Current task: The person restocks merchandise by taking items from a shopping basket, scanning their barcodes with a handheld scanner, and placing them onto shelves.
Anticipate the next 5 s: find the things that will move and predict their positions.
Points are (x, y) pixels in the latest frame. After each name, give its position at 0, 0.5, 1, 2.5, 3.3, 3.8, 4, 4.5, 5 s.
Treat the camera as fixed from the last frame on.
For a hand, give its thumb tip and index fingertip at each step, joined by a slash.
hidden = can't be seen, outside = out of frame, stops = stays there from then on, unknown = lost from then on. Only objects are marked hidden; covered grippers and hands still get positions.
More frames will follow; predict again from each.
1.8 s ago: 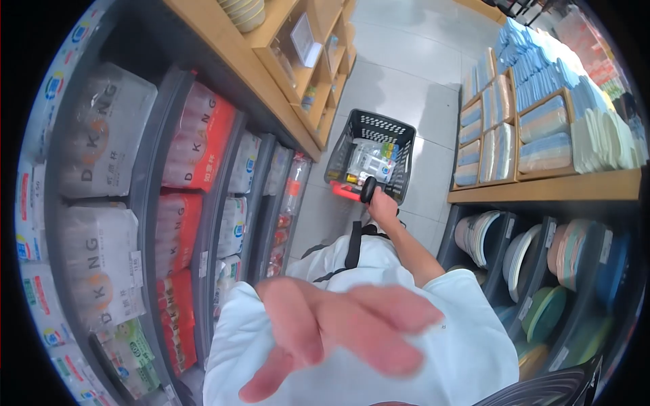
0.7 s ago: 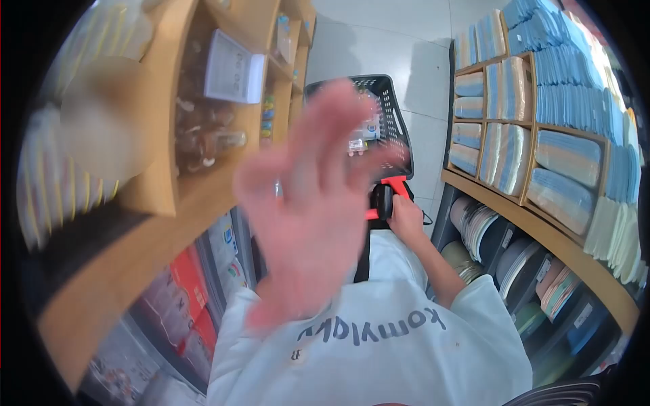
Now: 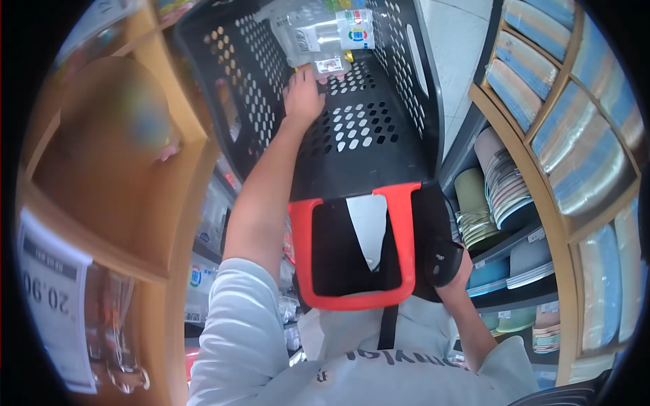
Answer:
black handheld barcode scanner: (443, 263) (487, 224) (449, 241) (448, 275) (354, 323) (395, 246) (337, 218) (295, 258) (317, 196)
popsicle mold with pink, yellow and blue lids: (329, 67) (334, 69) (323, 66) (340, 223) (283, 233) (280, 287) (270, 279) (259, 265) (153, 174)
left hand: (322, 96)/(310, 72) (325, 76)/(324, 58) (319, 77)/(299, 66) (350, 286)/(284, 194) (300, 280)/(211, 231) (275, 297)/(219, 319) (283, 292)/(270, 342) (225, 303)/(215, 225) (149, 185)/(151, 168)
right hand: (431, 262)/(443, 246) (476, 217)/(479, 206) (440, 244)/(454, 226) (401, 282)/(429, 240) (339, 329)/(349, 302) (376, 272)/(363, 228) (340, 248)/(319, 209) (276, 290)/(258, 233) (289, 222)/(290, 203)

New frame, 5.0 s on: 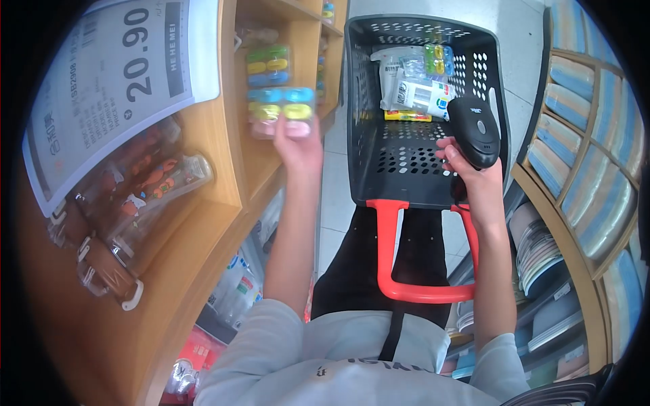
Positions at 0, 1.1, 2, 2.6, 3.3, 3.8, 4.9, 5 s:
black handheld barcode scanner: (474, 131) (471, 127) (451, 118) (436, 122) (429, 127) (434, 123) (470, 121) (469, 127)
popsicle mold with pink, yellow and blue lids: (281, 113) (260, 109) (253, 119) stops
popsicle mold with green, yellow and blue handles: (439, 60) (439, 60) (439, 60) (439, 60) (441, 61) (446, 61) (409, 97) (404, 101)
left hand: (280, 115)/(282, 107) (259, 119)/(249, 123) (378, 102)/(367, 89) (432, 72)/(418, 71) (438, 66)/(426, 70) (442, 59)/(436, 65) (383, 96)/(408, 105) (374, 98)/(406, 107)
right hand: (449, 148)/(445, 142) (455, 143)/(459, 142) (446, 132)/(450, 126) (427, 130)/(432, 127) (415, 125)/(420, 127) (422, 127)/(427, 127) (462, 133)/(463, 132) (459, 135)/(459, 137)

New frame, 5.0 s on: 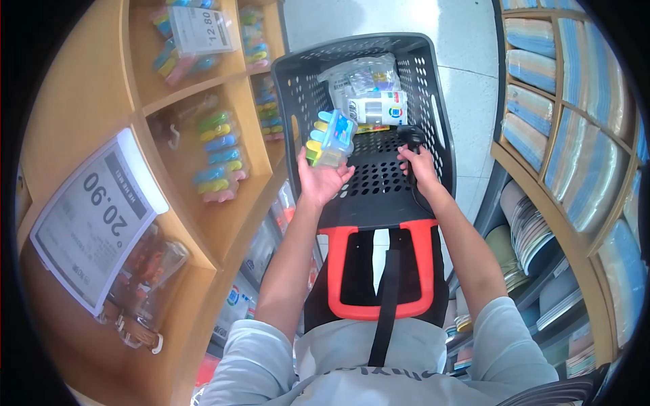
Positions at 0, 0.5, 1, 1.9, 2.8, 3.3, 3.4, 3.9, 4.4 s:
black handheld barcode scanner: (410, 138) (381, 181) (406, 160) (376, 213) (377, 203) (384, 204) (389, 204) (397, 201) (392, 201)
popsicle mold with green, yellow and blue handles: (331, 139) (332, 152) (345, 194) (331, 180) (217, 141) (214, 129) (215, 129) (206, 133) (199, 135)
left hand: (303, 145)/(337, 142) (290, 149)/(329, 142) (318, 213)/(324, 133) (331, 192)/(326, 133) (206, 131)/(199, 134) (191, 128)/(198, 141) (189, 125)/(202, 130) (203, 120)/(184, 140) (219, 129)/(181, 139)
right hand: (400, 150)/(402, 150) (364, 205)/(374, 189) (387, 184)/(386, 171) (380, 225)/(379, 204) (383, 220)/(383, 201) (391, 219)/(392, 202) (395, 220)/(395, 202) stops

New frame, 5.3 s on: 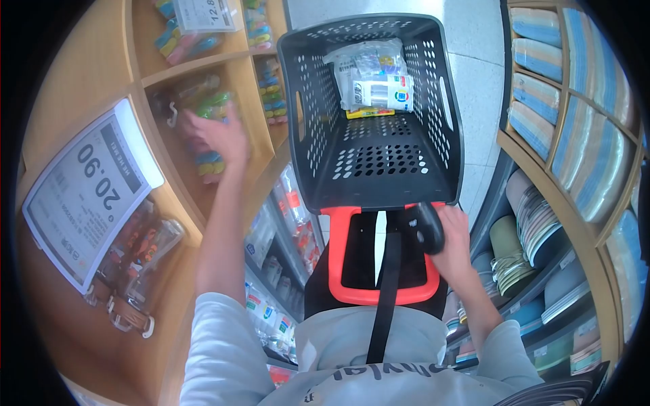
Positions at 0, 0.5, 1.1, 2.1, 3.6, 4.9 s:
black shopping basket with red handle: (373, 124) (374, 122) (374, 121) (376, 132) (371, 280) (369, 323)
black handheld barcode scanner: (427, 227) (378, 304) (373, 303) (401, 299) (385, 337) (369, 357)
popsicle mold with green, yellow and blue handles: (206, 110) (197, 122) (197, 122) (197, 122) hidden hidden
left hand: (234, 103)/(185, 112) (366, 207)/(365, 186) (378, 224)/(384, 190) (385, 199)/(397, 172) (364, 333)/(363, 333) (355, 348)/(356, 347)
right hand: (425, 235)/(428, 216) (383, 297)/(386, 286) (378, 296)/(383, 283) (403, 288)/(412, 283) (383, 335)/(387, 337) (374, 356)/(372, 358)

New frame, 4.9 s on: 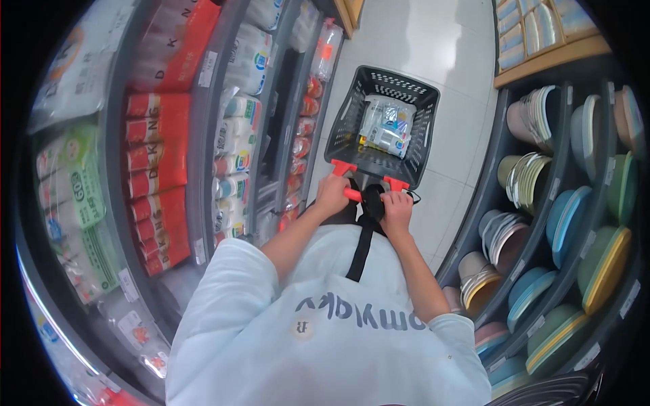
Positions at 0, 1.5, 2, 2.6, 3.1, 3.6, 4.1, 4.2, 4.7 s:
black shopping basket with red handle: (384, 130) (385, 144) (384, 153) (379, 135) stops
black handheld barcode scanner: (374, 203) (373, 213) (381, 198) (418, 168) (362, 162) (339, 163) (357, 151) (356, 150) (363, 147)
bag of clear plastic cups: (386, 139) (386, 139) (391, 145) (389, 133) (354, 126) (344, 111) (334, 106) stops
left hand: (343, 194)/(347, 189) (369, 150)/(361, 147) (378, 145)/(372, 142) (371, 134)/(375, 129) (344, 125)/(355, 128) (328, 133)/(344, 128) unknown
right hand: (382, 205)/(382, 197) (383, 214)/(378, 209) (391, 206)/(389, 198) (407, 169)/(416, 164) (360, 159)/(371, 149) (346, 164)/(348, 160) (350, 157)/(358, 144) (349, 157)/(356, 144) (353, 152)/(361, 142)

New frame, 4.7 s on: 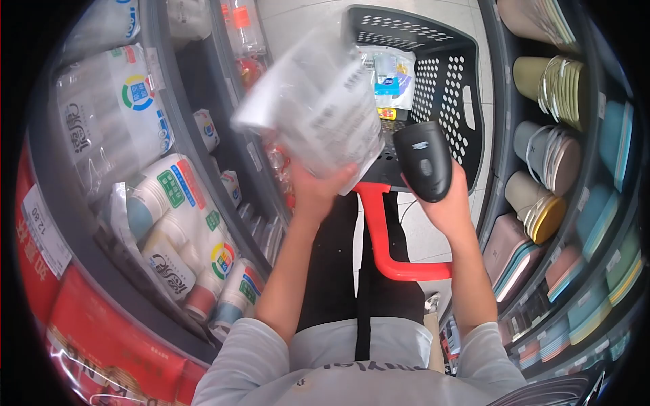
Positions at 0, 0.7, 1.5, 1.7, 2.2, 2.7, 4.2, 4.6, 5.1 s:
black shopping basket with red handle: (411, 107) (411, 107) (411, 107) (411, 107) (411, 107) (411, 107) (411, 115) (411, 121) (405, 129)
black handheld barcode scanner: (424, 160) (455, 150) (408, 167) (403, 170) (392, 175) (385, 181) (374, 206) (379, 217) (397, 211)
bag of clear plastic cups: (320, 107) (375, 151) (259, 151) (266, 169) (235, 176) (241, 183) stops
left hand: (350, 164)/(324, 131) (375, 189)/(342, 126) (277, 168)/(249, 157) (272, 179)/(251, 173) (255, 183)/(237, 195) (239, 190)/(242, 204) (343, 165)/(336, 147) (342, 181)/(338, 164) (354, 202)/(346, 185)
right hand: (408, 177)/(415, 151) (440, 177)/(429, 143) (392, 196)/(392, 173) (387, 199)/(394, 180) (383, 201)/(387, 182) (382, 204)/(386, 182) (393, 228)/(396, 213) (391, 237)/(395, 223) (407, 231)/(414, 217)

